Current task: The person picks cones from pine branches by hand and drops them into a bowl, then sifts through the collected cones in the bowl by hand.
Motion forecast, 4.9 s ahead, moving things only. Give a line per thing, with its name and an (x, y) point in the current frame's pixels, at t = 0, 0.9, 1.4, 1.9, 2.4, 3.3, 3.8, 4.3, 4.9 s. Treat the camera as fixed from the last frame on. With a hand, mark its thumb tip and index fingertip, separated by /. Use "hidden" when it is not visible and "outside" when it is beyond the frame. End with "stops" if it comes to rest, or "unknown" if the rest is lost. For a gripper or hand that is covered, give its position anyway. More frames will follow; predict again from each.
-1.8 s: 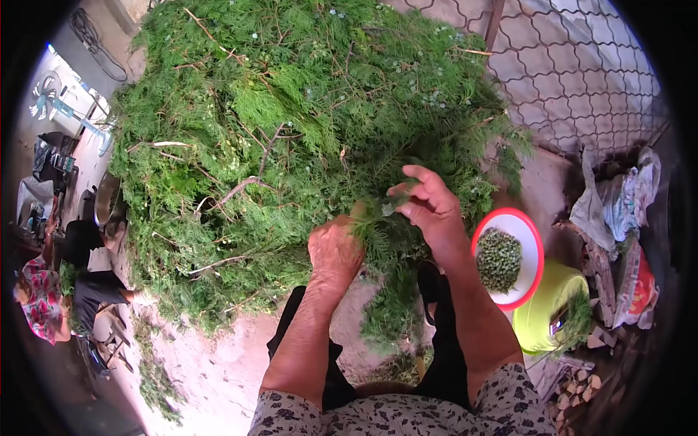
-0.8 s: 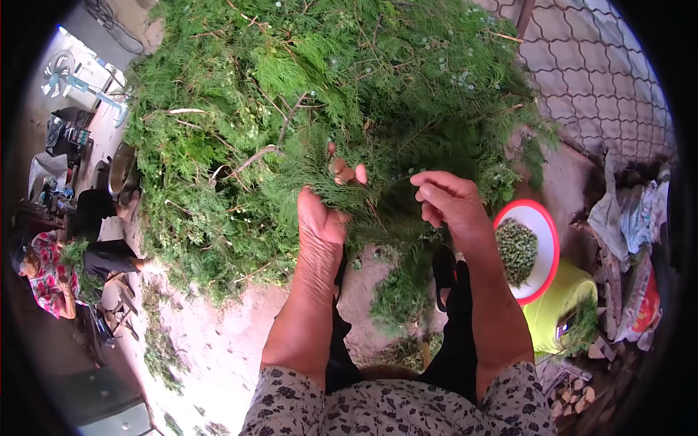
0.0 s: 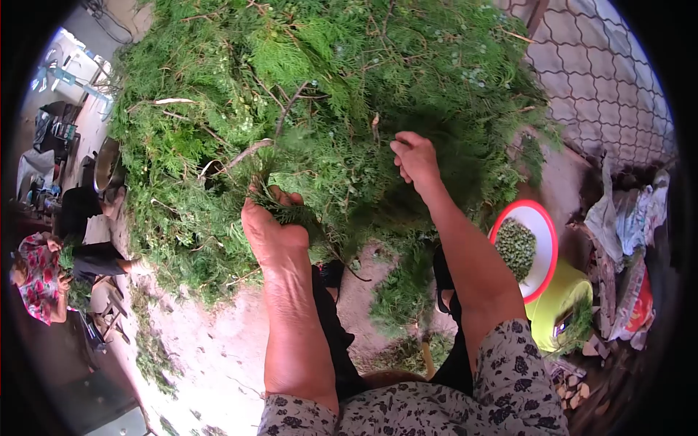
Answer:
green conifer branch with cones: (311, 202) (353, 168) (345, 173) (380, 167) (410, 169) (411, 171) (416, 170) (421, 175) (429, 175)
left hand: (249, 194)/(260, 181) (344, 192)/(350, 180) (362, 174)/(374, 165) (394, 188)/(389, 180) (398, 199)/(402, 179) (416, 197)/(409, 184) (414, 189)/(405, 180) (427, 197)/(418, 189) (434, 198)/(429, 189)
right hand: (392, 144)/(396, 139) (460, 120)/(458, 122) (421, 190)/(419, 192) (422, 195)/(425, 188) (462, 188)/(460, 191) (446, 205)/(444, 197) (448, 199)/(453, 187) (445, 195)/(453, 181) (459, 190)/(453, 190)

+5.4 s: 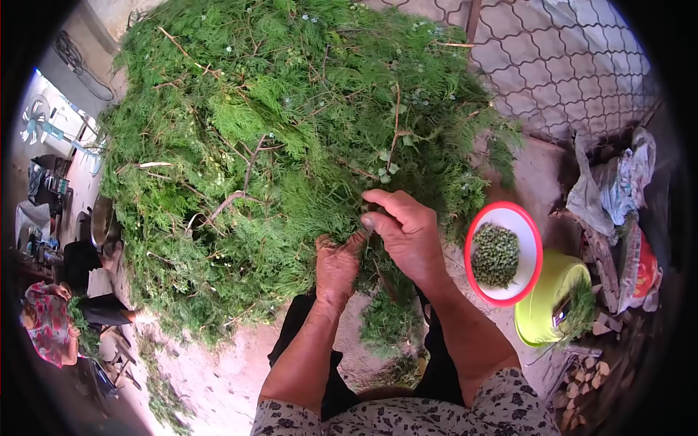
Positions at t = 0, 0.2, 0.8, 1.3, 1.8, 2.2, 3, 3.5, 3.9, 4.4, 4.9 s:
green conifer branch with cones: (351, 205) (350, 206) (355, 213) (359, 212) (359, 217) (362, 216) (365, 217) (380, 222) (380, 226) (378, 223) (366, 213)
left hand: (360, 231)/(358, 217) (362, 236)/(365, 220) (361, 244)/(365, 233) (369, 238)/(368, 227) (351, 260)/(356, 247) (369, 236)/(366, 228) (366, 237)/(364, 227) (367, 240)/(366, 226) (378, 244)/(374, 235) (374, 244)/(367, 236) (360, 249)/(360, 239)
right hand: (369, 215)/(370, 197) (371, 215)/(373, 203) (382, 207)/(381, 186) (435, 177)/(427, 178) (390, 214)/(388, 204) (430, 174)/(427, 173) (455, 158)/(442, 157) (425, 183)/(414, 180) (408, 203)/(393, 191) (404, 199)/(402, 196) (461, 162)/(455, 159)

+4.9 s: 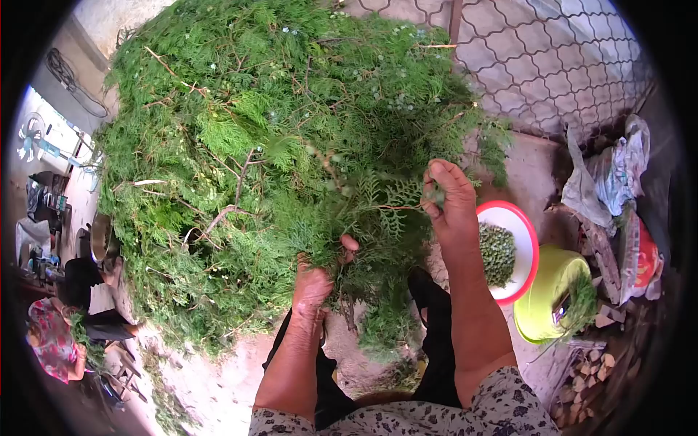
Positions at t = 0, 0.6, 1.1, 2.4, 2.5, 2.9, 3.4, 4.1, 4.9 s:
green conifer branch with cones: (349, 223) (333, 221) (329, 222) (310, 213) (317, 212) (307, 212) (319, 214) (352, 226) (337, 225)
left hand: (345, 258)/(344, 249) (320, 233)/(316, 229) (317, 236)/(313, 227) (319, 231)/(307, 220) (318, 228)/(307, 217) (301, 228)/(289, 217) (307, 231)/(296, 215) (339, 245)/(331, 231) (346, 259)/(342, 247)
right hand: (440, 168)/(434, 164) (429, 173)/(411, 180) (408, 189)/(387, 197) (342, 245)/(343, 234) (340, 246)/(341, 236) (426, 189)/(421, 186) (409, 183)/(381, 194) (431, 185)/(431, 193) (517, 242)/(535, 238)

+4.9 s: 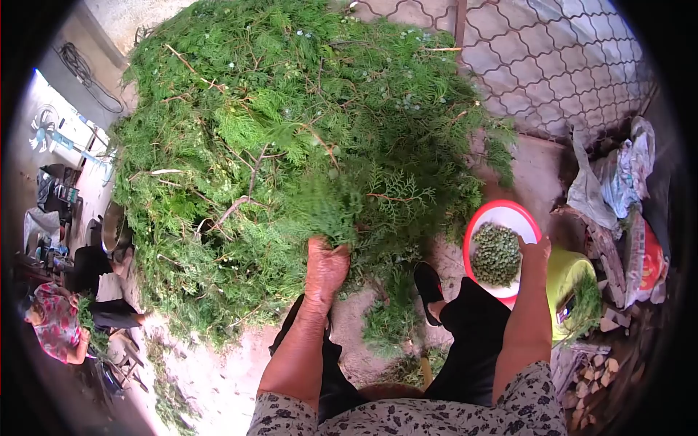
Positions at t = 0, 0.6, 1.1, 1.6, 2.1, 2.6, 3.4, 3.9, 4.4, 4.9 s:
green conifer branch with cones: (344, 207) (379, 211) (369, 221) (381, 232) (386, 238) (385, 232) (394, 239) (387, 233) (395, 243) (389, 241)
left hand: (351, 239)/(348, 228) (383, 249)/(375, 250) (370, 247)/(366, 215) (370, 225)/(372, 225) (383, 232)/(387, 233) (378, 230)/(384, 230) (387, 236)/(389, 239) (377, 229)/(374, 229) (388, 235)/(388, 235) (378, 231)/(379, 230)
right hand: (520, 238)/(538, 235) (366, 270)/(360, 228) (387, 237)/(396, 245) (400, 214)/(400, 198) (392, 219)/(392, 203) (440, 177)/(430, 176) (429, 187)/(428, 184) (433, 195)/(429, 186) (432, 185)/(425, 190) (420, 196)/(413, 189)

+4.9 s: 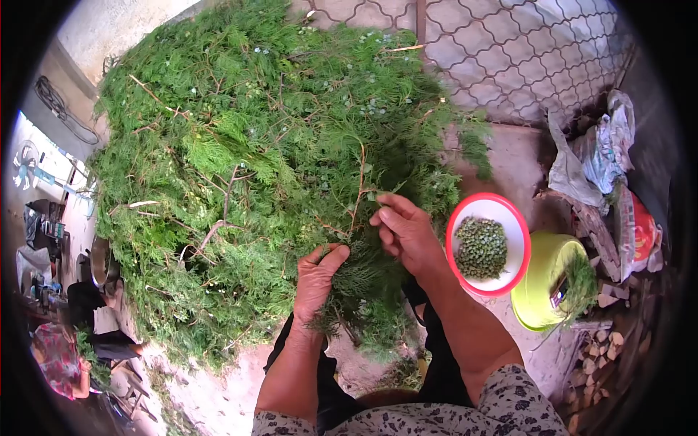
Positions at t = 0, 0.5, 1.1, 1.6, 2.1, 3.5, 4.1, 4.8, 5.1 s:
left hand: (346, 248)/(347, 247) (353, 254)/(355, 255) (355, 254)/(357, 257) (345, 253)/(347, 255) (340, 252)/(341, 253) (350, 257)/(349, 258) (356, 262)/(354, 263) (346, 255)/(347, 255) (338, 253)/(340, 251)
right hand: (385, 207)/(378, 201) (380, 211)/(375, 191) (381, 207)/(374, 195) (389, 207)/(387, 206) (410, 194)/(404, 192) (419, 186)/(406, 183) (400, 194)/(389, 184) (446, 176)/(436, 173) (485, 214)/(496, 213)

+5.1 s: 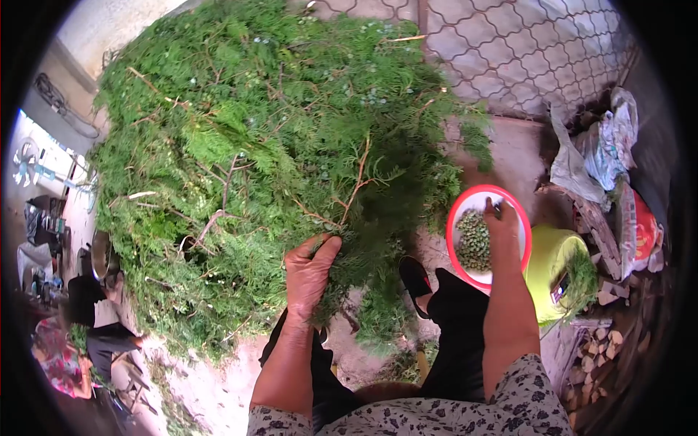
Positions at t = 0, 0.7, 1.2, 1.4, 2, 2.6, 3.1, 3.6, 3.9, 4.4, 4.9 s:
green conifer branch with cones: (351, 238) (363, 250) (368, 262) (364, 275) (370, 406) outside outside outside (369, 432) (371, 433) (378, 429)
left hand: (336, 241)/(338, 239) (356, 248)/(357, 245) (361, 260)/(364, 258) (352, 270)/(354, 268) (358, 399)/(360, 395) outside/(346, 434) outside outside (360, 435)/(361, 434) (363, 429)/(364, 426) (367, 427)/(368, 426)
right hand: (487, 205)/(497, 205) (399, 204)/(395, 190) (383, 214)/(384, 196) (397, 239)/(393, 221) (398, 367)/(391, 349) (382, 398)/(383, 389) (387, 401)/(379, 400) (372, 409)/(363, 404) (371, 390)/(362, 383) (397, 402)/(380, 381) (408, 390)/(395, 369)

